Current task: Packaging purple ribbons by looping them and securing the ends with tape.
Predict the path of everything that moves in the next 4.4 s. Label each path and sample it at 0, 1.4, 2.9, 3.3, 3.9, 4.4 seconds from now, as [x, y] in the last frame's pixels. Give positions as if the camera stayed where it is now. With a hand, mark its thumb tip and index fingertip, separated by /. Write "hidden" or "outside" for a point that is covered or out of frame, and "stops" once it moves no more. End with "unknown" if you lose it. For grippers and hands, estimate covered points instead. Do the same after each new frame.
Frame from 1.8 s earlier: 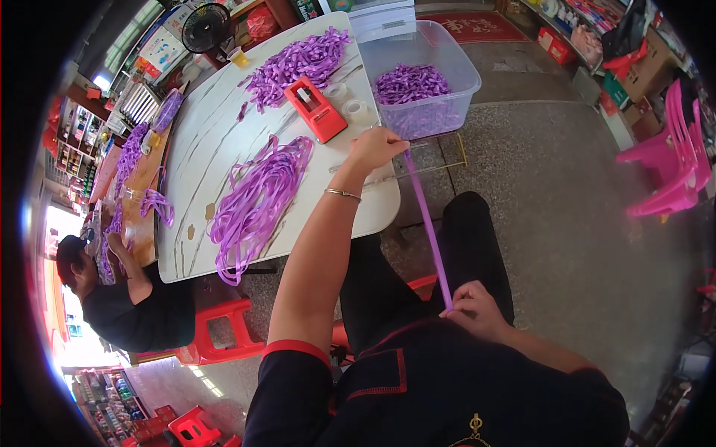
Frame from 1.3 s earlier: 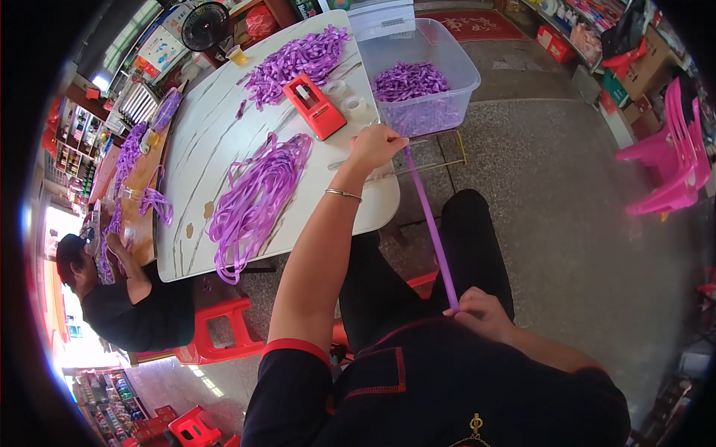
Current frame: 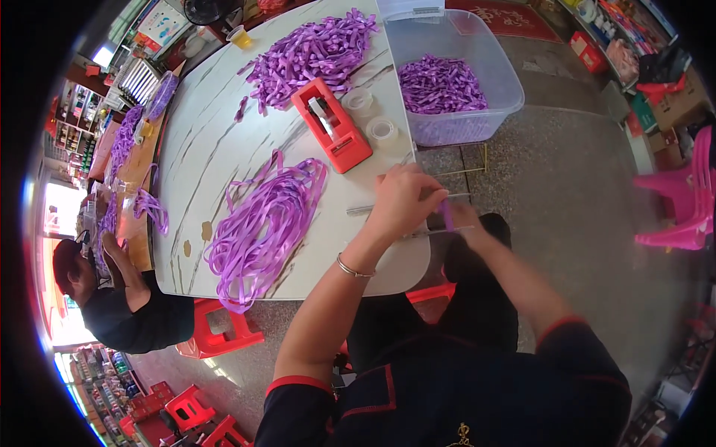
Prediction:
left hand: [442, 193]/[435, 191] [441, 193]/[434, 192] [443, 257]/[455, 234] [444, 259]/[459, 234] [443, 259]/[453, 238] [441, 260]/[451, 234]
right hand: [447, 208]/[438, 209] [449, 228]/[447, 227] [336, 139]/[342, 142] [363, 155]/[372, 154] [452, 210]/[460, 205] [458, 195]/[480, 190]

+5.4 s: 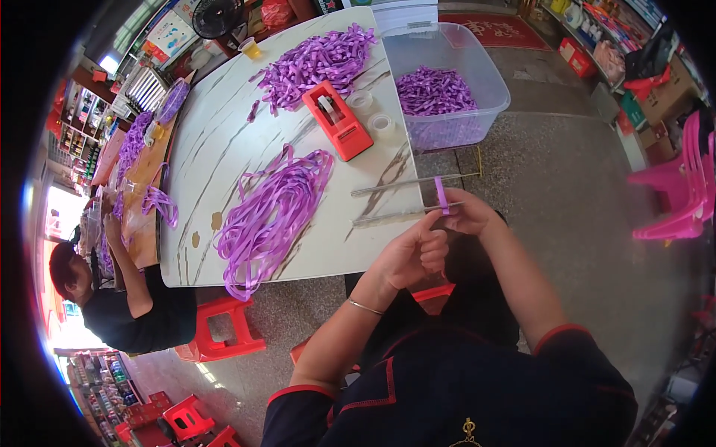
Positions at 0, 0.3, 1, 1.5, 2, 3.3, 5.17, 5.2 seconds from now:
purple ribbon: [442, 196] [442, 195] [442, 196] [442, 195] [442, 195] [528, 165] hidden hidden
left hand: [435, 229]/[444, 213] [434, 234]/[445, 212] [434, 232]/[447, 210] [434, 234]/[444, 211] [436, 233]/[445, 210] outside/[603, 430] [291, 185]/[280, 164] [284, 179]/[279, 157]
right hand: [441, 189]/[437, 194] [454, 179]/[448, 192] [436, 196]/[427, 201] [455, 183]/[454, 195] [446, 190]/[449, 196] [521, 157]/[519, 164] [248, 52]/[252, 52] [268, 67]/[265, 64]

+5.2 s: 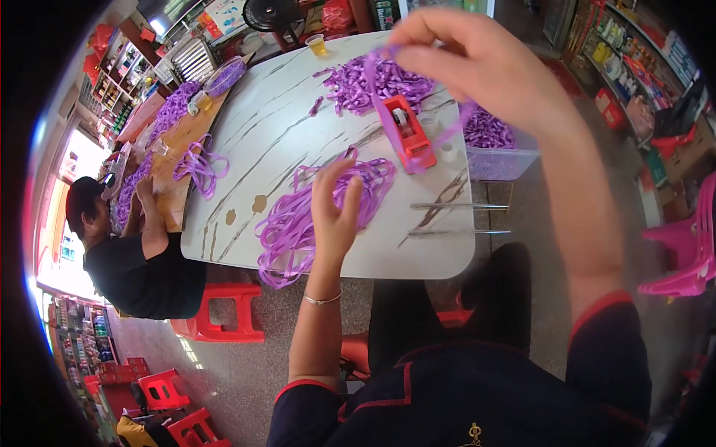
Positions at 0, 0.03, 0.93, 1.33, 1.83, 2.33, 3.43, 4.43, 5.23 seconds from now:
purple ribbon: [383, 106] [398, 118] [528, 214] [510, 242] [521, 250] [489, 260] [519, 280] [508, 220] [483, 228]
left hand: [364, 184]/[355, 163] [365, 177]/[360, 155] [535, 220]/[537, 226] [512, 201]/[522, 215] [455, 239]/[460, 254] [457, 164]/[460, 173] [490, 281]/[515, 269] [474, 197]/[475, 190] [483, 201]/[474, 197]
right hand: [401, 54]/[395, 54] [422, 76]/[411, 70] [533, 242]/[526, 227] [508, 296]/[503, 291] [571, 257]/[570, 248] [495, 354]/[489, 347] [548, 264]/[545, 259] [510, 214]/[502, 215] [485, 223]/[476, 223]

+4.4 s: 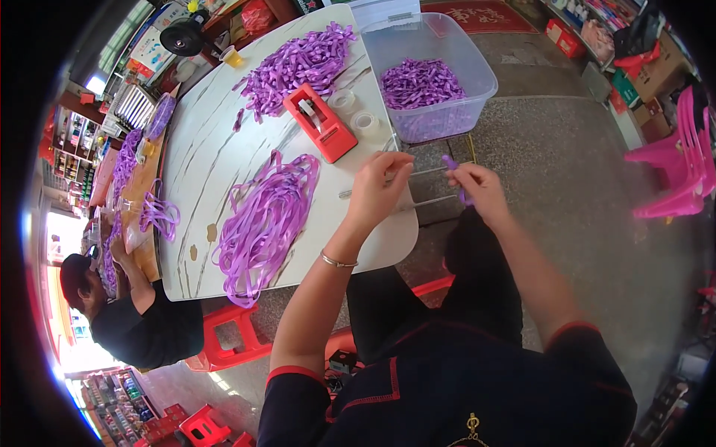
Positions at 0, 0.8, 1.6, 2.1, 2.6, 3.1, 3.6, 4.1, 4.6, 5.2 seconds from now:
purple ribbon: [458, 181] [432, 195] [445, 254] [448, 259] [455, 230] [415, 133] [435, 199] [440, 230] [430, 174] [430, 189]
left hand: [407, 168]/[408, 159] [423, 167]/[414, 164] [422, 165]/[415, 165] [422, 164]/[415, 163] [419, 168]/[415, 169] [414, 165]/[411, 168] [429, 176]/[422, 170] [431, 195]/[419, 174] [422, 174]/[412, 165] [419, 169]/[417, 165]
right hand: [458, 174]/[450, 177] [433, 190]/[424, 192] [461, 343]/[459, 338] [465, 351]/[461, 344] [490, 302]/[477, 288] [396, 61]/[383, 69] [430, 181]/[424, 186] [458, 281]/[451, 281] [437, 146]/[422, 155] [427, 158]/[430, 170]

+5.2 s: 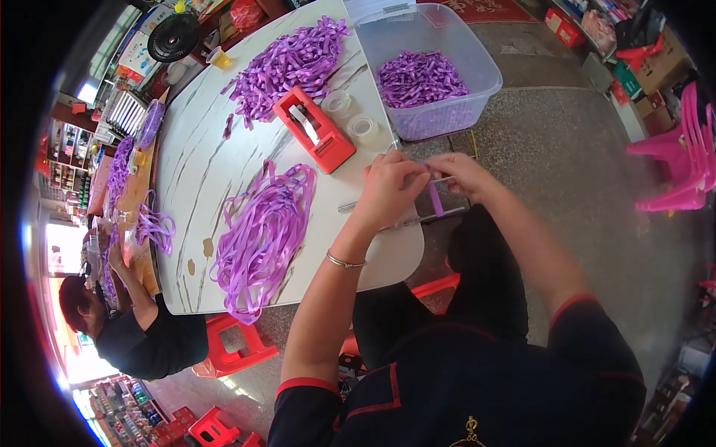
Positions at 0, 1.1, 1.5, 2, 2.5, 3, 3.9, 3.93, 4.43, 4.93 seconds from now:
left hand: [423, 177]/[421, 172] [430, 228]/[431, 221] [430, 229]/[438, 221] [432, 239]/[438, 223] [435, 243]/[442, 221] stops
right hand: [430, 161]/[435, 175] [440, 216]/[436, 218] [440, 216]/[435, 220] [401, 128]/[393, 128] [305, 126]/[315, 130] [347, 152]/[357, 149] [435, 202]/[445, 199] [435, 203]/[445, 201] [443, 198]/[451, 188] [442, 195]/[453, 190]

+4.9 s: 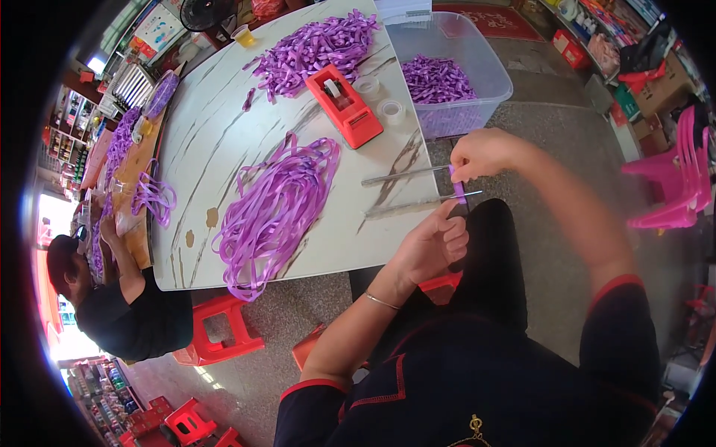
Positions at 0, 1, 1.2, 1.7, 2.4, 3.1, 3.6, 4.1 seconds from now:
right hand: [459, 181]/[469, 178] [462, 175]/[476, 165] [467, 177]/[485, 172] [449, 183]/[432, 183] [452, 182]/[450, 187] [467, 173]/[460, 181] [458, 183]/[449, 191] [438, 187]/[433, 195]

